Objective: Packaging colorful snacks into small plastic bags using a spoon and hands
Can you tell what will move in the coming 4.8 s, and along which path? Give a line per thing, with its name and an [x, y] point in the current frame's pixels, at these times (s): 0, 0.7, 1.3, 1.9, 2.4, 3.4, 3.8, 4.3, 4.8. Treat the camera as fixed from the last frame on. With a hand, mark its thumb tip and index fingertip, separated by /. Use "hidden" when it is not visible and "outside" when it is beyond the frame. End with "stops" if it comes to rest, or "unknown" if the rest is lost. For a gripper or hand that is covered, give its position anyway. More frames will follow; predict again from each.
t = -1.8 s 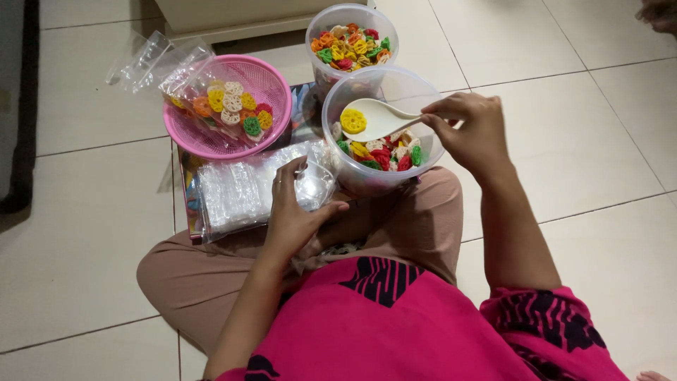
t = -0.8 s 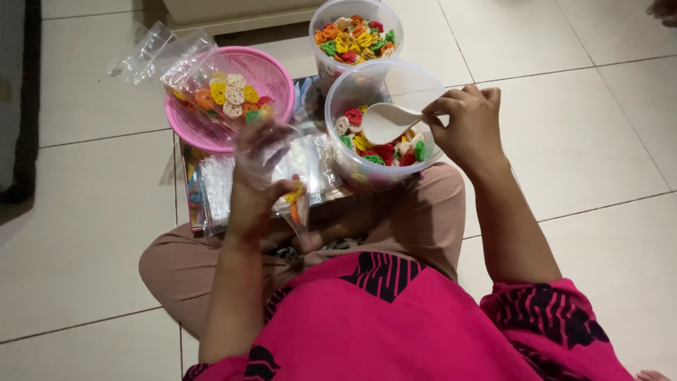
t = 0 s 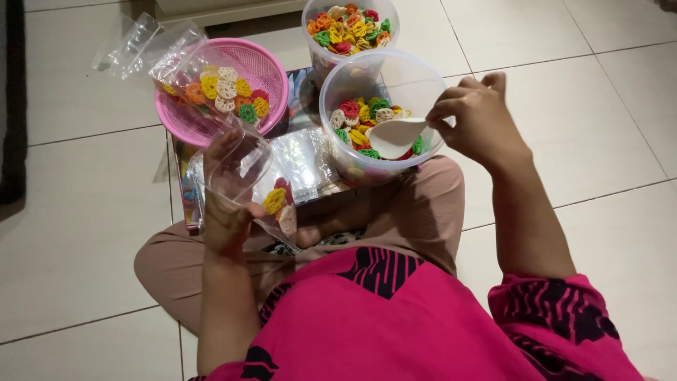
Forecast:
white plastic spoon: [405, 134] [390, 135] [388, 137] [373, 112] [397, 117] stops
small clear zip bag with colorful snacks: [257, 187] [281, 186] [291, 188] [316, 187] [288, 175] [348, 123] [339, 135] [342, 140] [335, 142]
left hand: [255, 241]/[228, 156] [294, 223]/[267, 137] [315, 214]/[284, 140] [348, 197]/[312, 139] [299, 199]/[282, 117] [342, 191]/[329, 166] [340, 194]/[331, 173] [349, 194]/[337, 173] [345, 199]/[329, 175]
right hand: [434, 126]/[434, 124] [416, 124]/[418, 123] [415, 127]/[416, 121] [419, 113]/[417, 113] [425, 119]/[422, 119] [352, 188]/[352, 152] [357, 195]/[351, 169] stops

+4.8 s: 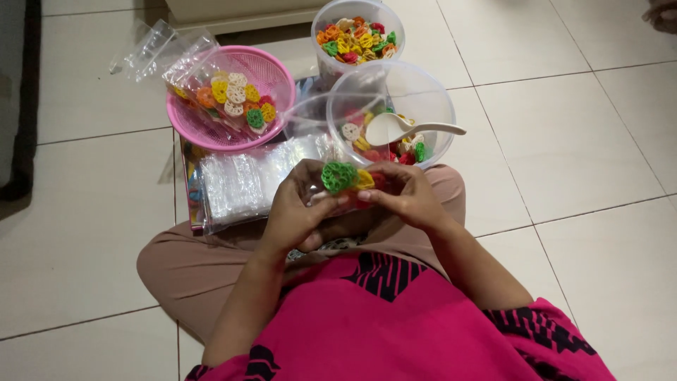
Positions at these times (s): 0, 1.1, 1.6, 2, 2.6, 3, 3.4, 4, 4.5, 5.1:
white plastic spoon: [404, 129] [404, 129] [404, 129] [404, 129] [400, 128] [394, 121] [378, 125] [402, 92] [387, 105] [412, 129]
small clear zip bag with colorful snacks: [341, 146] [346, 172] [339, 148] [338, 146] [293, 143] [289, 145] [297, 146] [321, 172] [328, 177] [315, 170]
left hand: [349, 202]/[335, 178] [341, 203]/[334, 178] [352, 203]/[334, 169] [352, 201]/[335, 167] [317, 182]/[303, 165] [311, 185]/[294, 170] [309, 187]/[292, 171] [314, 209]/[306, 187] [321, 215]/[320, 190] [311, 209]/[302, 176]
right hand: [359, 197]/[357, 175] [361, 198]/[357, 177] [357, 194]/[356, 170] [362, 196]/[362, 169] [408, 132]/[413, 116] [421, 117]/[418, 119] [411, 124]/[404, 121] [463, 102]/[453, 93] [445, 105]/[441, 114] [432, 117]/[430, 118]

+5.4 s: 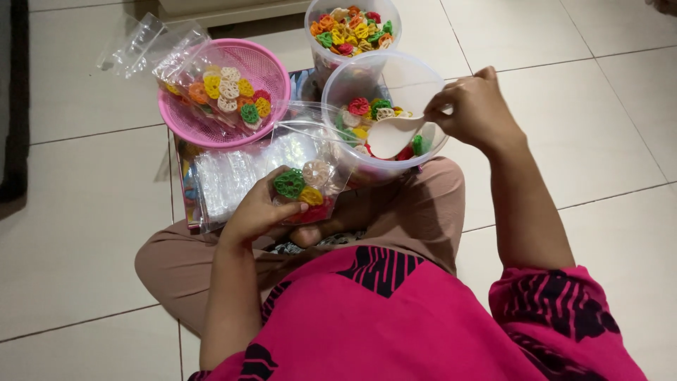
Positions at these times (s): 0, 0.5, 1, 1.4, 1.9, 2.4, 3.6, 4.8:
white plastic spoon: [402, 133] [400, 137] [389, 120] [382, 114] [414, 103] [415, 99] [396, 107] [394, 99]
right hand: [430, 114]/[427, 114] [429, 122]/[435, 119] [416, 106]/[414, 108] [404, 100]/[403, 99] [441, 94]/[433, 100] [440, 83]/[433, 92] [422, 93]/[420, 94] [437, 95]/[440, 87]

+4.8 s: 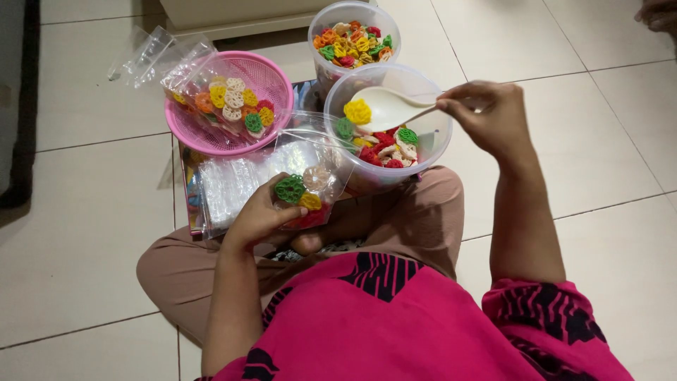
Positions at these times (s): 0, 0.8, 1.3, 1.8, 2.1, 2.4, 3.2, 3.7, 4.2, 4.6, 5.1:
white plastic spoon: [396, 109] [375, 130] [402, 99] [392, 116] [395, 114] [396, 113] [391, 112] [386, 118] [388, 129] [396, 142] [396, 142]
small clear zip bag with colorful snacks: [312, 171] [330, 183] [302, 165] [310, 167] [310, 169] [311, 169] [322, 183] [325, 183] [321, 160] [336, 135] [340, 152]
left hand: [303, 215]/[299, 188] [320, 220]/[322, 194] [300, 206]/[297, 174] [315, 217]/[312, 186] [314, 216]/[310, 186] [316, 216]/[308, 186] [316, 226]/[313, 202] [316, 226]/[315, 202] [327, 209]/[318, 181] [353, 179]/[339, 155] [344, 171]/[327, 147]
right hand: [437, 106]/[439, 98] [418, 114]/[422, 124] [433, 96]/[434, 98] [416, 107]/[415, 112] [420, 109]/[420, 107] [427, 111]/[427, 107] [436, 108]/[438, 103] [433, 112]/[434, 118] [408, 118]/[413, 116] [343, 180]/[360, 123] [349, 168]/[360, 145]

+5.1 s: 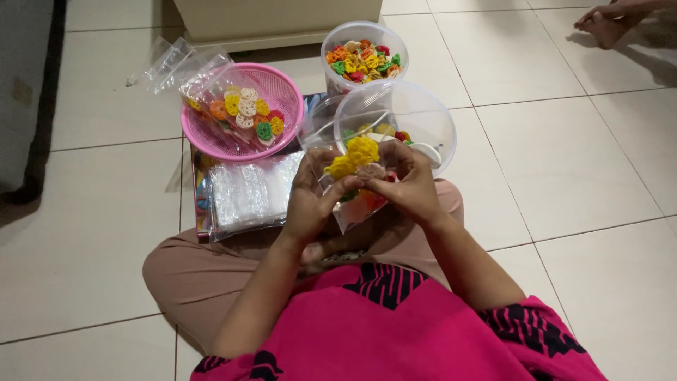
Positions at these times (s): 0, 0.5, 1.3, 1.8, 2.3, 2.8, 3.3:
small clear zip bag with colorful snacks: [349, 161] [339, 157] [342, 140] [334, 134] [342, 148] stops
left hand: [352, 180]/[336, 157] [331, 165]/[325, 146] [349, 191]/[337, 180] [343, 183]/[333, 167] [346, 189]/[338, 168] [354, 186]/[342, 165] [345, 183]/[336, 165]
right hand: [357, 177]/[368, 155] [358, 187]/[361, 162] [357, 192]/[368, 159] [355, 192]/[362, 162] [364, 187]/[367, 164] [369, 183]/[369, 169] [361, 186]/[361, 167]

